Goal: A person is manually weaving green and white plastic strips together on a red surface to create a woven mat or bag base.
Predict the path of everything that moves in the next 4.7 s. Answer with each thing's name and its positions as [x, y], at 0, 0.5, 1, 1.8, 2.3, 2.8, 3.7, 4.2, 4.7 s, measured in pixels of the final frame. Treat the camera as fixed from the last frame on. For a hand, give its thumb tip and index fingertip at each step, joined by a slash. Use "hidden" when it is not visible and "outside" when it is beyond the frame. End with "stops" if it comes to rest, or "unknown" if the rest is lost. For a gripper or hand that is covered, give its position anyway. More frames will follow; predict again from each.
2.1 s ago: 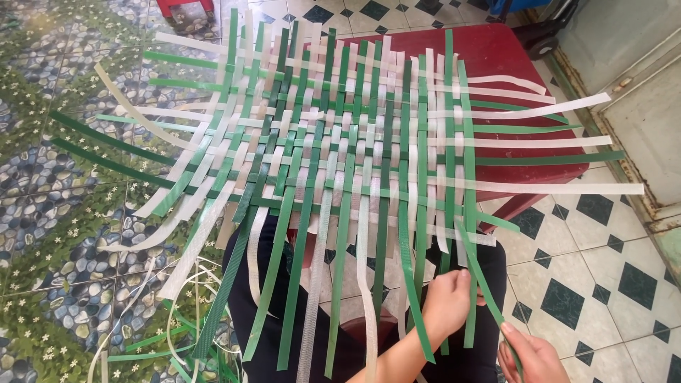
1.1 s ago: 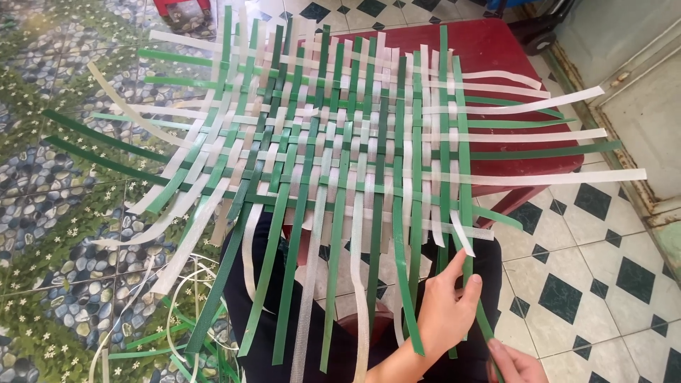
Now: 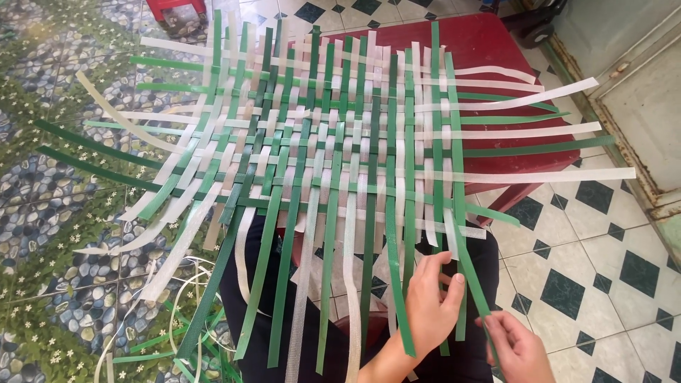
green plastic strip: [482, 309] [534, 309] [641, 351] [488, 278] [472, 275] [469, 274] [472, 263] [463, 257] [462, 256]
right hand: [488, 319]/[475, 329] [535, 331]/[521, 329] [658, 302]/[668, 305] [486, 276]/[495, 317] [470, 270]/[484, 308] [461, 254]/[469, 290] [463, 243]/[460, 267] [458, 235]/[455, 260] [457, 236]/[451, 259]

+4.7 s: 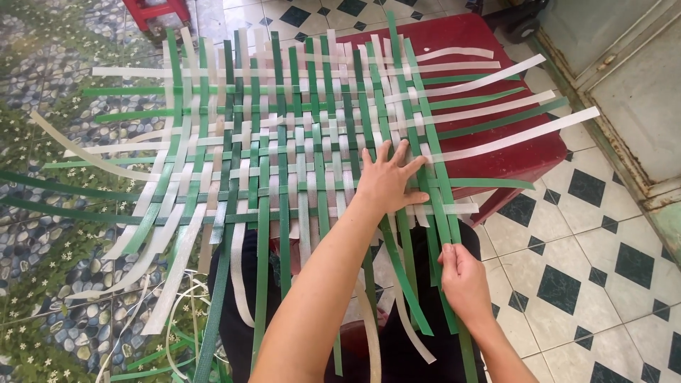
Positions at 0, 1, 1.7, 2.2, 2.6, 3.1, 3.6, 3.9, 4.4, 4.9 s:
green plastic strip: [451, 266] [459, 271] [461, 264] [455, 252] [457, 251] [459, 242] [458, 240] stops
left hand: [429, 197]/[424, 158] [428, 200]/[422, 155] [427, 200]/[408, 150] [429, 179]/[406, 155] [422, 147]/[418, 137] [413, 142]/[417, 128] [408, 137]/[416, 134] [415, 138]/[423, 132] [418, 149]/[421, 142] [422, 146]/[422, 140]
right hand: [445, 246]/[441, 269] [462, 282]/[451, 300] [451, 235]/[442, 253] [459, 269]/[450, 290] [460, 268]/[452, 287] [463, 261]/[454, 281] [462, 254]/[452, 275] [461, 257]/[447, 267] [453, 242]/[446, 257] [454, 241]/[453, 261]

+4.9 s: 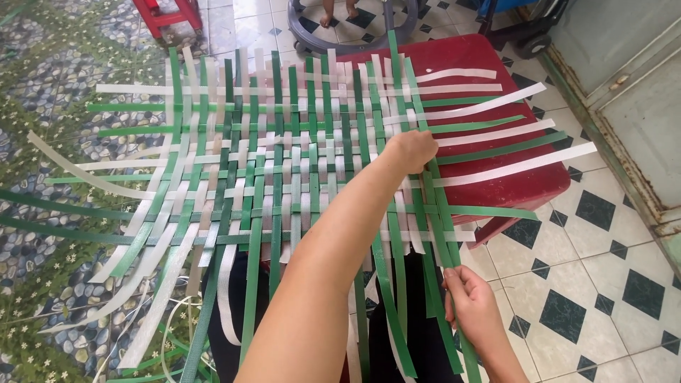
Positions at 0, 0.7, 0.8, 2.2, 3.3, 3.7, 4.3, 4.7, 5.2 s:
green plastic strip: [448, 266] [447, 265] [448, 265] [452, 268] [454, 275] [451, 275] [454, 278] stops
left hand: [420, 168]/[420, 162] [414, 166]/[425, 152] [415, 162]/[423, 148] [420, 168]/[422, 158] [414, 160]/[416, 152] [425, 155]/[431, 162] [423, 157]/[420, 157] [423, 160]/[422, 155] [416, 176]/[412, 153]
right hand: [446, 272]/[444, 293] [442, 255]/[441, 275] [439, 246]/[449, 258] [426, 192]/[424, 192] [427, 196]/[421, 184] [427, 200]/[428, 197] [425, 199]/[423, 195] [422, 194]/[423, 196] [423, 195]/[425, 174]

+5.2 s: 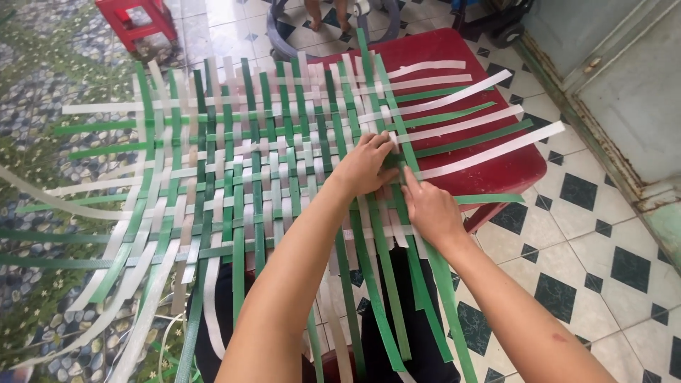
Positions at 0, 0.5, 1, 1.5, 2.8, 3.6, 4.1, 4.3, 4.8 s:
green plastic strip: [441, 273] [444, 267] [442, 286] [444, 269] [434, 261] [432, 257] [430, 256] [430, 257] [431, 264]
left hand: [396, 173]/[392, 149] [401, 182]/[393, 146] [398, 176]/[393, 144] [398, 172]/[394, 142] [401, 177]/[390, 134] [403, 175]/[390, 146] [404, 178]/[391, 142] [404, 177]/[399, 142] [402, 175]/[394, 139]
right hand: [404, 191]/[405, 170] [402, 188]/[397, 172] [417, 232]/[430, 207] [459, 313]/[439, 325] [436, 269]/[429, 291] [435, 272]/[429, 295] [431, 260]/[428, 287] [430, 272]/[429, 301] [434, 276]/[436, 307]

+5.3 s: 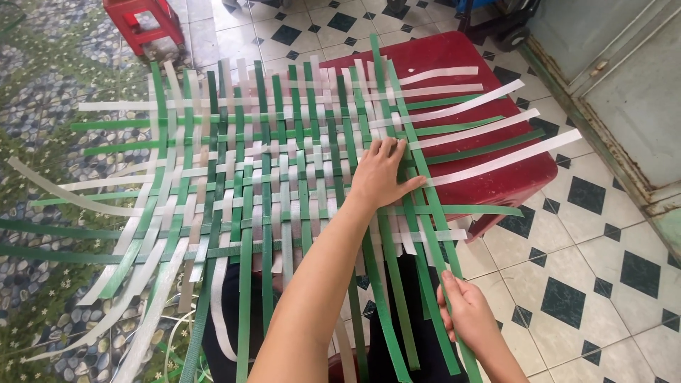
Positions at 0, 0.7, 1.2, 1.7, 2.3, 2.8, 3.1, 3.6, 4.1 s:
green plastic strip: [442, 268] [440, 267] [429, 261] [430, 255] [428, 251] [431, 252] [431, 247] stops
left hand: [425, 178]/[404, 141] [427, 181]/[403, 142] [419, 163]/[400, 154] [400, 156]/[403, 149] [401, 153]/[402, 139] [397, 139]/[401, 131] [402, 143]/[399, 128] [401, 129]/[406, 127] [407, 133]/[416, 133]
right hand: [444, 273]/[440, 307] [445, 289]/[453, 326] [440, 241]/[448, 250] [405, 180]/[412, 166] [429, 252]/[437, 258] [436, 257]/[433, 271] [429, 252]/[433, 274] [435, 250]/[445, 279] [434, 252]/[436, 277]

